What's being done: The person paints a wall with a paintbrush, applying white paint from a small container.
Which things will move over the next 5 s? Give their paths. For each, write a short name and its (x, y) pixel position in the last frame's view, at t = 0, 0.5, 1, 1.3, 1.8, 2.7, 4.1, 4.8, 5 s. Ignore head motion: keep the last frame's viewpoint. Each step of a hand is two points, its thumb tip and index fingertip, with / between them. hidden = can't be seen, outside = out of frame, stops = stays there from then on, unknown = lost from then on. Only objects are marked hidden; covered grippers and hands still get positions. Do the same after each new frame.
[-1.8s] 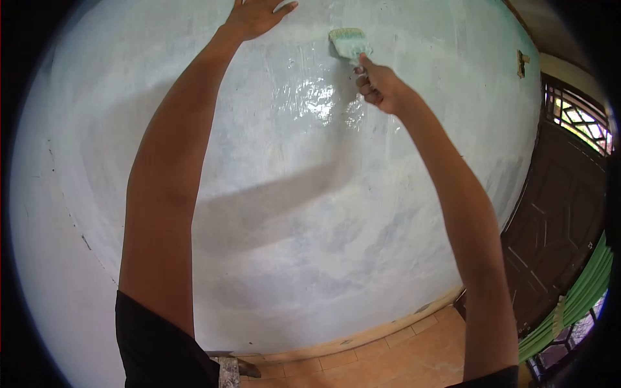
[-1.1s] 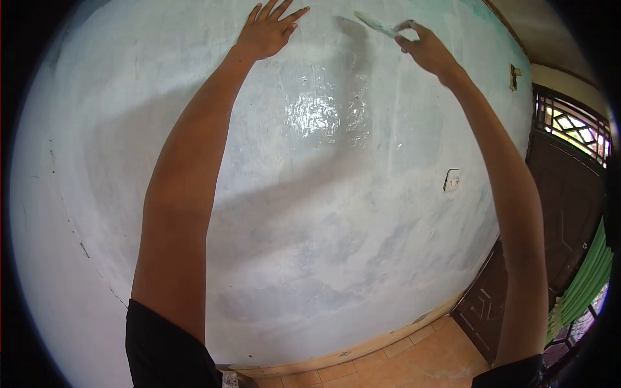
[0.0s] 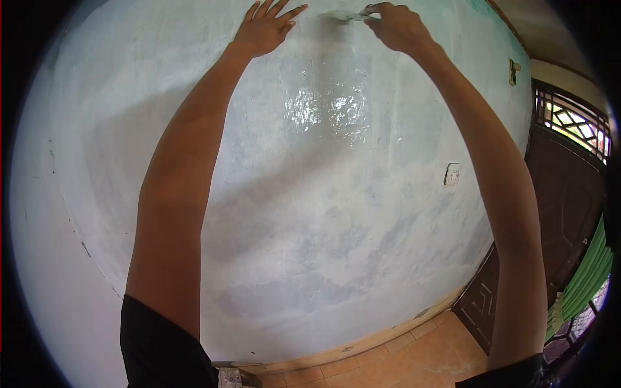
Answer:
green paintbrush: (351, 16) (343, 23) (335, 32) (343, 23) (328, 34) (322, 44) (361, 110) (367, 114) (354, 152)
right hand: (370, 21)/(371, 15) (358, 28)/(358, 20) (354, 41)/(349, 34) (360, 30)/(357, 25) (343, 44)/(341, 35) (343, 56)/(338, 49) (376, 133)/(364, 142) (377, 141)/(361, 166) (364, 181)/(341, 194)

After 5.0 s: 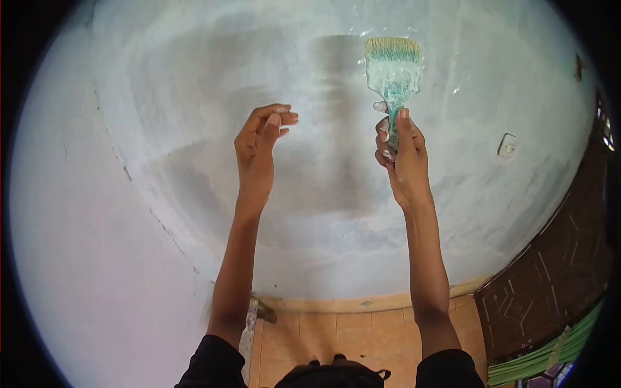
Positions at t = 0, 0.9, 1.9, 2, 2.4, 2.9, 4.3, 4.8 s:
green paintbrush: (394, 81) (285, 238) (260, 330) (256, 331) (233, 342) (236, 347) stops
left hand: (275, 113)/(289, 109) (254, 296)/(255, 288) (246, 362)/(248, 360) (243, 364)/(244, 363) (240, 362)/(234, 365) (240, 359)/(232, 362) stops
right hand: (403, 111)/(378, 122) (296, 250)/(282, 261) (273, 331)/(272, 340) (267, 333)/(265, 333) (240, 338)/(237, 334) (233, 340)/(235, 340) (240, 348)/(241, 347) (239, 346)/(240, 346)

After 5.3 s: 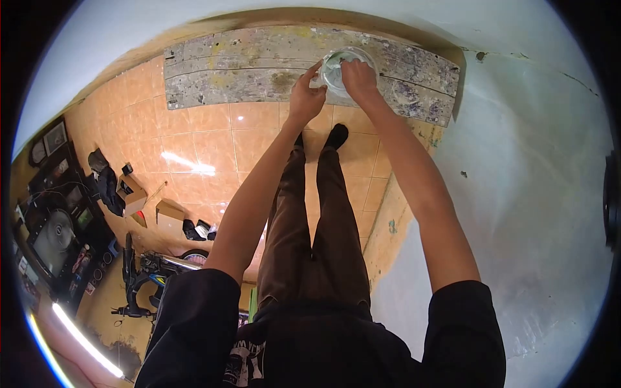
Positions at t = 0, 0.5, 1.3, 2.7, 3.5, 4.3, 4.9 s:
right hand: (346, 72)/(346, 71) (348, 76)/(349, 77) (352, 77)/(355, 79) (351, 73)/(352, 75) (348, 76)/(348, 77) (353, 76)/(353, 79) (354, 77)/(354, 76)

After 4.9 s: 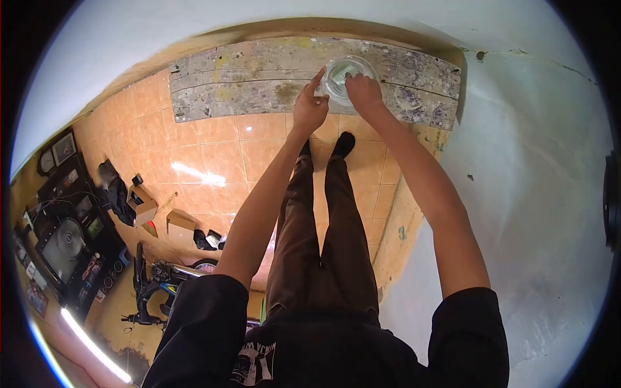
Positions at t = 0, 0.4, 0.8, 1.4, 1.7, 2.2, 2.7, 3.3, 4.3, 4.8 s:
right hand: (352, 84)/(352, 83) (351, 94)/(354, 95) (344, 84)/(348, 86) (350, 87)/(350, 87) (348, 84)/(349, 86) (344, 82)/(347, 85) (347, 87)/(350, 89) (347, 82)/(347, 80) (346, 88)/(347, 87) (341, 85)/(343, 80)

